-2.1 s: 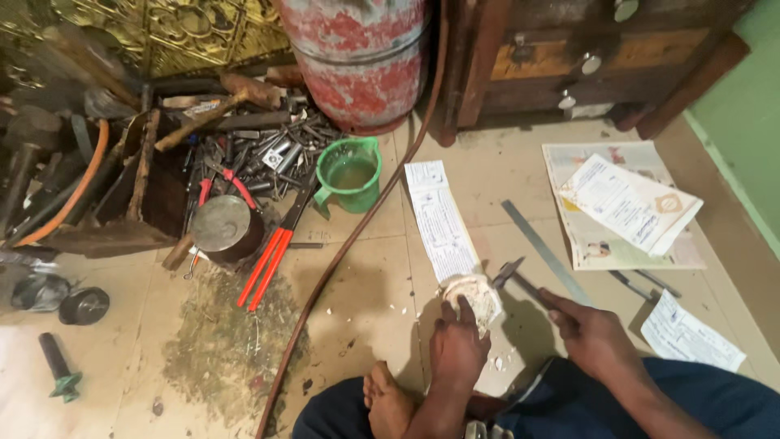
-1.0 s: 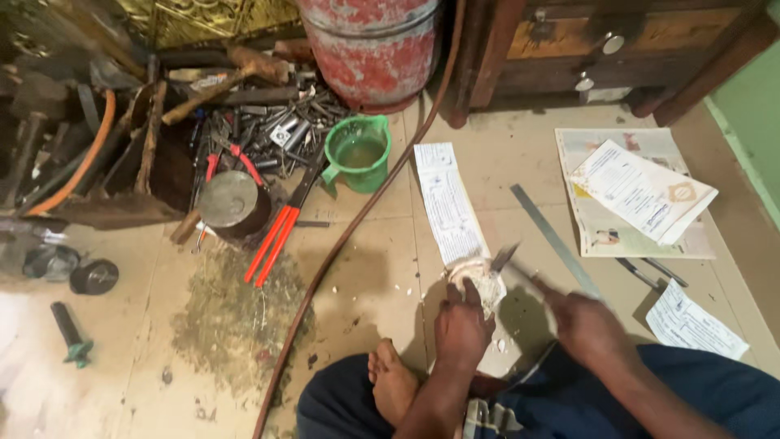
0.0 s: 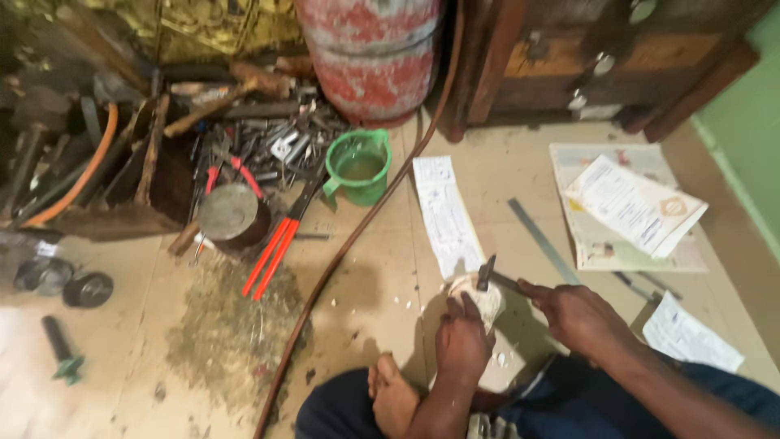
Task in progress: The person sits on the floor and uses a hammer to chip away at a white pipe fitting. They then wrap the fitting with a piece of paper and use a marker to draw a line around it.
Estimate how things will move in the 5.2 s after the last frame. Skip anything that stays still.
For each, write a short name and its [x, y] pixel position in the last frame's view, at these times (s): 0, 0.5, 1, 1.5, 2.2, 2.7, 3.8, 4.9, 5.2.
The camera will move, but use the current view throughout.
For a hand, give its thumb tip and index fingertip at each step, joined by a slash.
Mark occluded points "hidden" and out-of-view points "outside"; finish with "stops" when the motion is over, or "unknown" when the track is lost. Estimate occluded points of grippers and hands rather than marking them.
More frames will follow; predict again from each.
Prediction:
small dark hammer: [526, 289] [537, 301] [547, 291] [530, 279] [565, 266] [578, 297] [585, 297] [562, 297] [562, 297]
white crusty pipe fitting: [474, 300] [474, 301] [473, 298] [474, 297] [472, 294] [481, 307] [489, 294] [502, 299] [510, 296]
left hand: [489, 332]/[461, 289] [491, 332]/[459, 289] [489, 334]/[458, 291] [489, 335]/[457, 293] [492, 323]/[454, 294] [501, 313]/[473, 302] [500, 294]/[478, 281] [532, 287]/[483, 278] [536, 275]/[490, 282]
right hand: [544, 299]/[523, 269] [550, 316]/[531, 285] [550, 313]/[538, 287] [535, 302]/[521, 280] [569, 293]/[560, 271] [582, 310]/[574, 293] [581, 311]/[575, 300] [576, 309]/[570, 298] [569, 310]/[567, 298]

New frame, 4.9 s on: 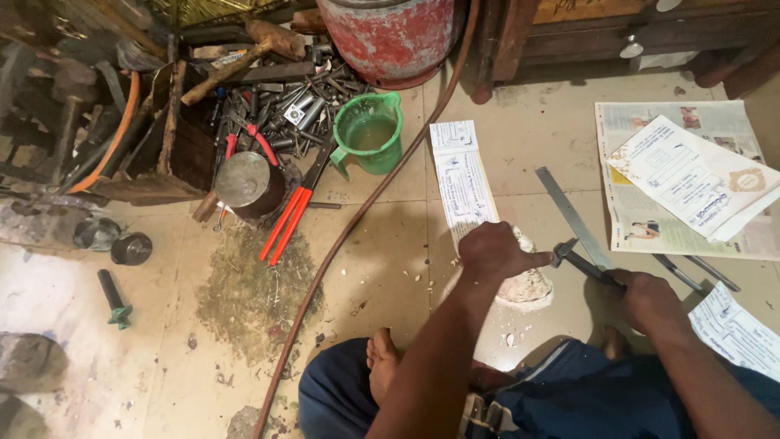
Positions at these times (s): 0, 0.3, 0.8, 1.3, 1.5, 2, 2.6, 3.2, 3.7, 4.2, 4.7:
small dark hammer: [598, 274] [597, 275] [599, 277] [596, 275] [596, 274] [606, 294] stops
white crusty pipe fitting: [522, 276] [531, 273] [526, 274] [524, 281] [523, 282] [497, 265] stops
left hand: [556, 267]/[503, 251] [562, 253]/[510, 256] [560, 259]/[504, 250] [554, 287]/[511, 266] [543, 295]/[511, 271] [477, 320]/[455, 279] outside outside outside [335, 426]/[331, 415] [325, 430]/[322, 422]
right hand: [615, 287]/[611, 274] [607, 287]/[607, 274] [607, 289]/[606, 276] [606, 289]/[607, 278] [613, 288]/[607, 276] [614, 303]/[617, 279] outside/[485, 410] [512, 397]/[505, 358] [516, 436]/[517, 398] [530, 322]/[536, 329] [469, 348]/[473, 341]

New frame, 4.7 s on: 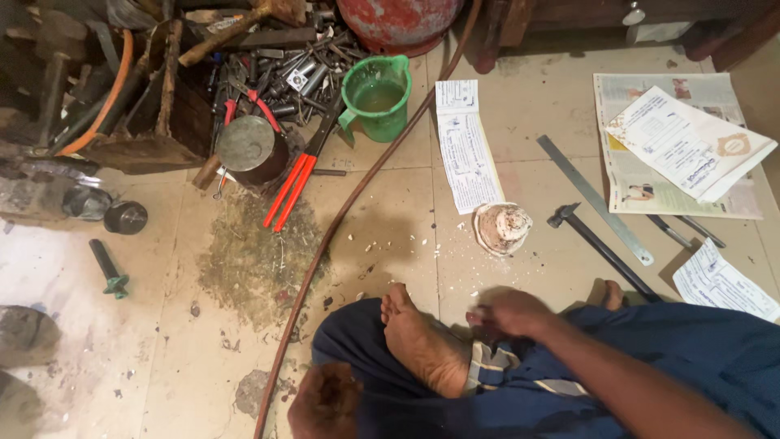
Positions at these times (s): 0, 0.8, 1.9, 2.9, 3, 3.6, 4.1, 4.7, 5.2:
white crusty pipe fitting: [502, 228] [502, 228] [502, 228] [502, 228] [502, 228] [507, 222] [552, 264] [561, 267] [554, 260]
left hand: [348, 381]/[346, 374] [322, 373]/[316, 367] [354, 371]/[350, 363] [441, 275]/[451, 260] [455, 252]/[460, 246] [453, 257]/[443, 212] [514, 307]/[498, 263] [524, 314]/[521, 269] [526, 309]/[515, 256]
right hand: [483, 308]/[485, 302] [528, 285]/[547, 253] [505, 306]/[508, 284] [505, 287]/[493, 276] [540, 285]/[532, 274] [500, 241]/[519, 194] [562, 265]/[548, 225] [579, 265]/[559, 223] [566, 255]/[556, 220]

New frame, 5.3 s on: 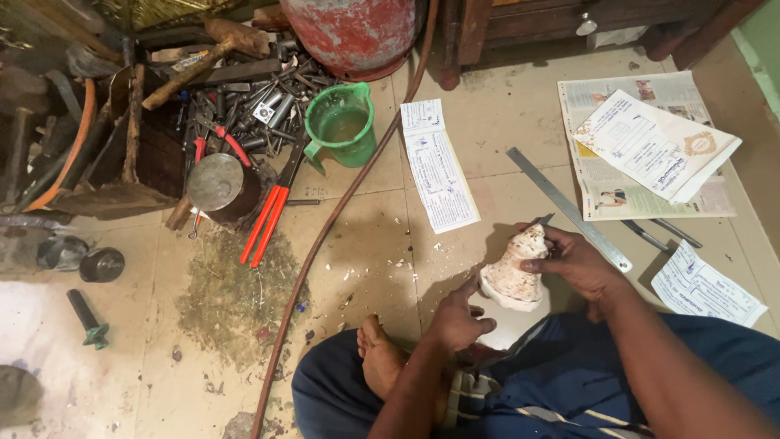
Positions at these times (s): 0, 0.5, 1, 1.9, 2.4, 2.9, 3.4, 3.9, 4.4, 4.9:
white crusty pipe fitting: [514, 272] [505, 269] [483, 257] [489, 256] stops
long printed paper strip: [438, 166] [438, 166] [438, 166] [438, 166] [431, 164] [426, 176] [559, 300] [505, 299] [487, 279] [486, 277]
left hand: [496, 326]/[476, 273] [509, 320]/[479, 272] [479, 312]/[447, 263] [455, 220]/[422, 188] [439, 218]/[401, 184] [410, 215]/[409, 207] [492, 293]/[493, 288] [459, 280]/[404, 264] [479, 286]/[469, 261] [477, 281]/[460, 255]
right hand: [522, 269]/[516, 233] [499, 263]/[503, 238] [478, 275]/[488, 233] [553, 268]/[548, 258] [538, 268]/[538, 259] [546, 257]/[546, 243] [593, 252]/[583, 231] [562, 293]/[562, 278] [531, 255]/[535, 252] [511, 286]/[512, 255]

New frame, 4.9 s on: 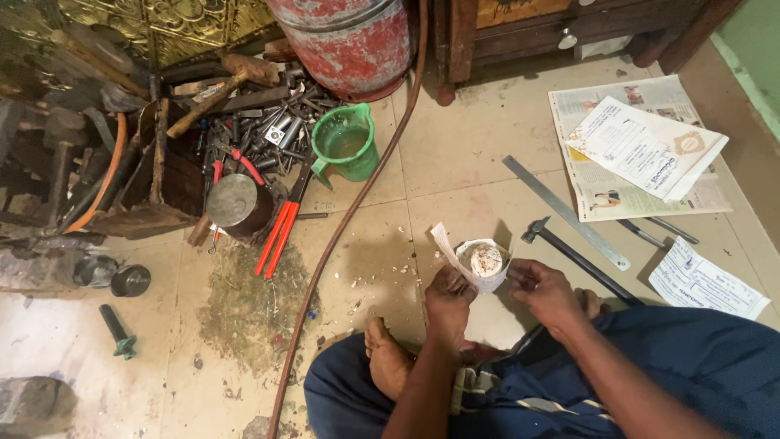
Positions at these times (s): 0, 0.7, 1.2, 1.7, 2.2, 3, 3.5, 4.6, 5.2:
long printed paper strip: [483, 283] [484, 283] [483, 283] [481, 285] [482, 284] [479, 285] [479, 287] [469, 252] [470, 248]
left hand: [475, 288]/[459, 263] [468, 279]/[454, 268] [472, 285]/[453, 266] [469, 277]/[457, 259] [456, 246]/[457, 248] [461, 229]/[454, 239] [463, 243]/[468, 230] [481, 288]/[467, 230] [489, 288]/[468, 220]
right hand: [508, 292]/[509, 262] [502, 292]/[517, 264] [502, 288]/[511, 258] [504, 285]/[505, 262] [510, 255]/[502, 253] [509, 255]/[500, 256] [505, 250]/[498, 246] [497, 280]/[486, 235] [499, 277]/[479, 240]

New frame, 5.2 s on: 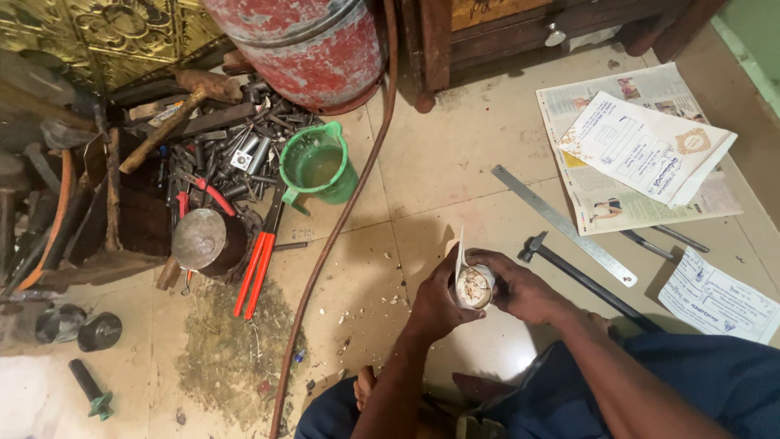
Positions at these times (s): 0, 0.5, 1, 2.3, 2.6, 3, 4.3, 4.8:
white crusty pipe fitting: [473, 287] [475, 286] [474, 286] [474, 285] [474, 287] [475, 287] [489, 288] [512, 306]
long printed paper strip: [461, 273] [459, 276] [459, 270] [470, 267] [474, 269] [479, 265] [489, 270] [514, 284]
left hand: [485, 318]/[456, 243] [487, 311]/[450, 238] [484, 311]/[458, 240] [481, 314]/[469, 248] [483, 313]/[470, 252] [485, 310]/[474, 254] [497, 310]/[488, 257] [517, 335]/[507, 274]
right hand: [495, 299]/[470, 261] [499, 289]/[466, 257] [489, 284]/[454, 264] [486, 264]/[478, 228] [487, 265]/[487, 259] [496, 261]/[491, 254] [510, 290]/[500, 264] [533, 285]/[517, 238]

